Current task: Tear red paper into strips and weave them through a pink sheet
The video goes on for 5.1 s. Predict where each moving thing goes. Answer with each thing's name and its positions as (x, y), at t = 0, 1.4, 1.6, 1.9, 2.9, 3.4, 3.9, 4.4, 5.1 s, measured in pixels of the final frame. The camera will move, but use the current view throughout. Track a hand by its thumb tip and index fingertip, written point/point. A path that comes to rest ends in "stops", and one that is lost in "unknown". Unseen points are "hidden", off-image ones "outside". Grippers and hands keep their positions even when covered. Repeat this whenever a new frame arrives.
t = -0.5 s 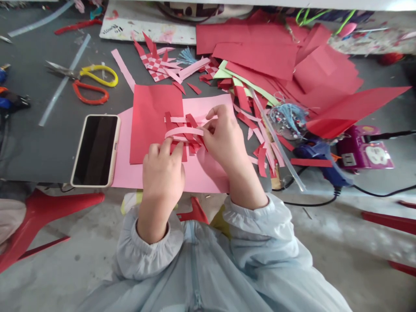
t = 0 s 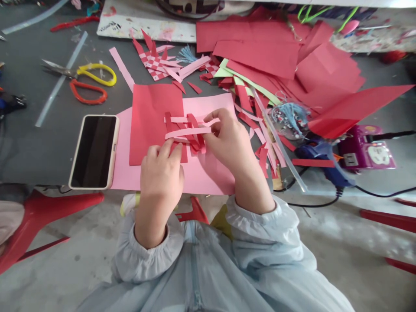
left hand: (172, 161)/(180, 145) (179, 164)/(191, 158) (187, 167)/(202, 155) (185, 167)/(201, 148) (179, 166)/(194, 153) (180, 164)/(191, 148) (179, 165)/(192, 150) (181, 165)/(192, 152) (177, 165)/(190, 161)
right hand: (209, 136)/(206, 124) (206, 135)/(201, 131) (206, 133)/(201, 130) (207, 132)/(201, 130) (207, 131)/(201, 128) (207, 132)/(201, 126) (205, 132)/(200, 126) (209, 130)/(203, 126) (209, 128)/(207, 126)

